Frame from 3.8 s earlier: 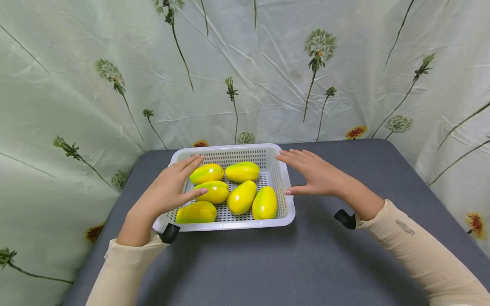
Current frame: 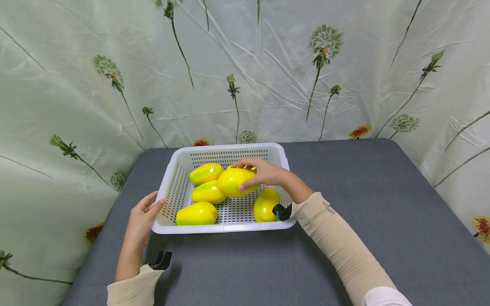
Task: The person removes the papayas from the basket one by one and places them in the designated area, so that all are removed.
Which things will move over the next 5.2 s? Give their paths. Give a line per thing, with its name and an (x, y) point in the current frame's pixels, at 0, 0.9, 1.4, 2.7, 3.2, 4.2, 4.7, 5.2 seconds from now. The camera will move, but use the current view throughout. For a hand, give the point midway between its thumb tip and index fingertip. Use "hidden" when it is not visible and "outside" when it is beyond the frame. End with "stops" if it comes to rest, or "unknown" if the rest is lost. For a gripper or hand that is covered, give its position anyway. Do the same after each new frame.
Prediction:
yellow papaya: (238, 182) (287, 158) (308, 162) (311, 177) stops
right hand: (233, 178) (285, 154) (306, 158) (309, 169) (294, 167) (261, 206) (261, 209) (256, 207)

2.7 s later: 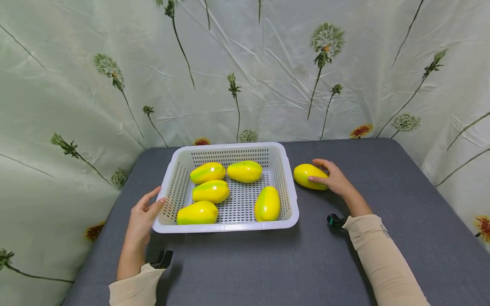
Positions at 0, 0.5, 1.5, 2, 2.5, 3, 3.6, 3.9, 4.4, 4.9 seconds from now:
yellow papaya: (267, 205) (267, 205) (267, 205) (265, 206) (260, 206) (257, 194) (271, 177) (288, 171) (312, 183) (312, 195)
right hand: (310, 169) (295, 167) (262, 205) (262, 209) (257, 207) (255, 192) (271, 175) (290, 171) (311, 182) (307, 193)

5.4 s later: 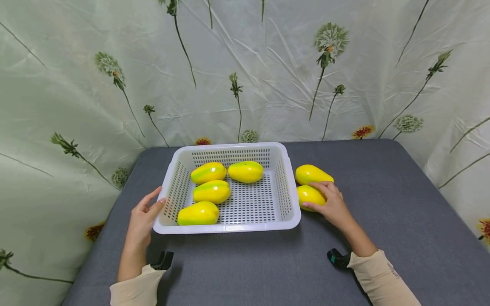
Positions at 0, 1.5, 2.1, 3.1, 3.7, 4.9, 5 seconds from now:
yellow papaya: (246, 172) (246, 172) (246, 172) (246, 172) (245, 172) (243, 159) (244, 158)
right hand: (305, 195) (292, 151) (250, 143) (239, 161) (246, 168) (246, 156) (247, 155)

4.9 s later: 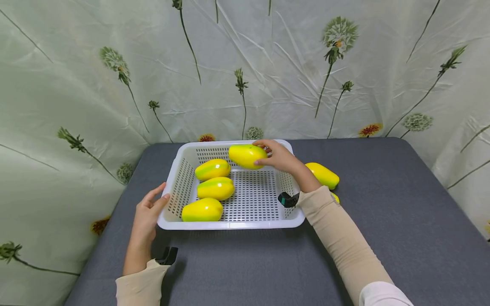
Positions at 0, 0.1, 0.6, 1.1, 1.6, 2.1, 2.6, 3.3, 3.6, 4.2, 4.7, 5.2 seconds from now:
yellow papaya: (248, 156) (249, 156) (256, 155) (273, 161) (295, 178) (319, 193) (327, 212) (321, 222) (321, 220) (315, 222) stops
right hand: (251, 153) (252, 153) (261, 152) (280, 160) (304, 179) (332, 197) (338, 215) (327, 223) (328, 221) (334, 216) (325, 203) (299, 179)

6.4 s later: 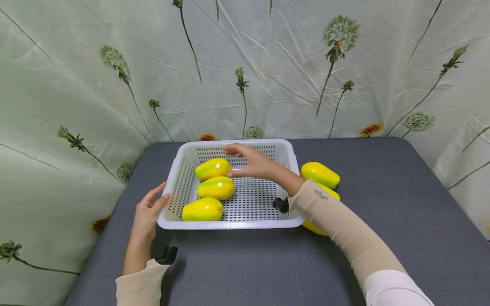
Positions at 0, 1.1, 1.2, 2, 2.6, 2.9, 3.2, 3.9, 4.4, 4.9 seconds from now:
yellow papaya: (216, 189) (216, 189) (216, 188) (214, 182) (214, 173) (219, 168) (233, 164) (274, 158) (314, 160) (348, 166)
right hand: (223, 163) (219, 186) (219, 185) (219, 178) (221, 169) (228, 164) (243, 162) (286, 157) (327, 160) (360, 168)

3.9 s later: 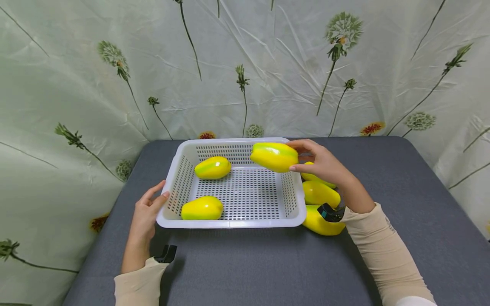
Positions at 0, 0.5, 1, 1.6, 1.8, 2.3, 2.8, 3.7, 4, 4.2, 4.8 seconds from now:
yellow papaya: (275, 157) (315, 159) (349, 166) (361, 180) stops
right hand: (287, 156) (328, 160) (361, 167) (374, 181) (374, 182) (374, 180) (374, 178) (359, 161) (337, 153) (319, 150) (262, 140)

